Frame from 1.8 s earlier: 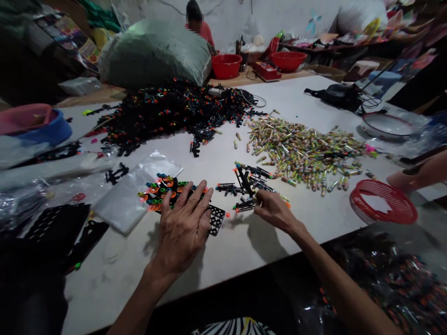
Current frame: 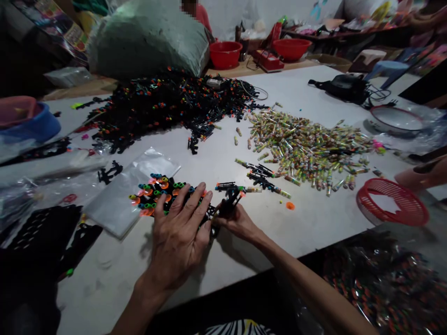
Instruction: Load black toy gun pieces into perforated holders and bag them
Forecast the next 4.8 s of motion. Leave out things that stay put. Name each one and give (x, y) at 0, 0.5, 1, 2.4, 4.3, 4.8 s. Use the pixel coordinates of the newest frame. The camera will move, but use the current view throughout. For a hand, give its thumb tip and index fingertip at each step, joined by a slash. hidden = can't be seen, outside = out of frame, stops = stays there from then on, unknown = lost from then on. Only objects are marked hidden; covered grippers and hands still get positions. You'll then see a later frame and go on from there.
black toy gun: (260, 170) (260, 170) (260, 170) (212, 223) hidden hidden
black toy gun: (264, 183) (264, 183) (264, 183) (264, 183) (213, 193) hidden
left hand: (211, 220)/(215, 193) (210, 220)/(219, 196) (205, 222)/(218, 196) (210, 220)/(215, 192) (199, 220)/(208, 199) (195, 222)/(205, 196)
right hand: (214, 219)/(217, 215) (250, 192)/(246, 193) (210, 207)/(215, 202) (216, 223)/(213, 220) (212, 207)/(212, 209) (211, 177)/(207, 165)

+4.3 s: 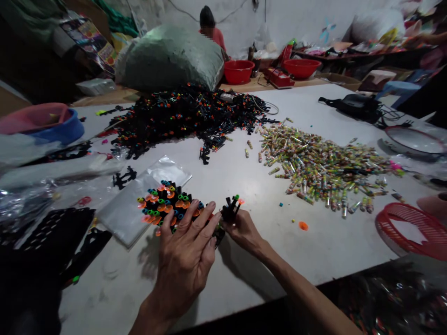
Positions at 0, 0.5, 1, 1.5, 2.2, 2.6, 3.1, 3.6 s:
black toy gun: hidden hidden (215, 166) (234, 201) (253, 219) (254, 276) (257, 296) (256, 312)
black toy gun: hidden hidden (232, 151) (247, 190) (265, 209) stops
small yellow-green tube: hidden hidden hidden hidden (275, 182) (289, 244) (289, 265) (289, 277)
right hand: (222, 221)/(223, 224) (222, 189)/(218, 177) (219, 166)/(222, 162) (250, 188)/(247, 183) (279, 193)/(275, 187) (283, 254)/(286, 241) (290, 264)/(289, 253) (286, 277)/(288, 268)

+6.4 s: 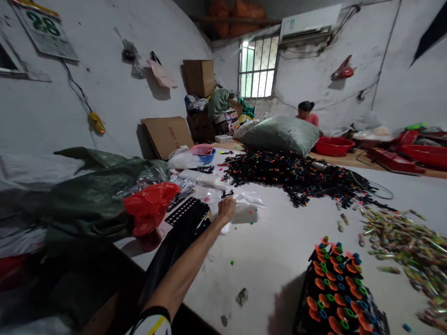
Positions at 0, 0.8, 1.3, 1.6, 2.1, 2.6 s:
clear plastic bag: (241, 207) (229, 182) (213, 287) (230, 297) (257, 313) (328, 228)
left hand: (239, 204)/(235, 199) (230, 165)/(228, 169) (210, 244)/(205, 252) (212, 256)/(211, 255) (255, 264)/(254, 274) (299, 251)/(308, 239)

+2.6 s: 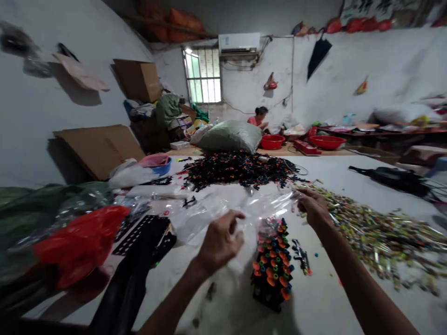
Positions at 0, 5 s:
black perforated holder with toy guns: (272, 263) (261, 309)
clear plastic bag: (262, 207) (273, 318)
right hand: (290, 192)/(291, 193) (330, 308)/(310, 301)

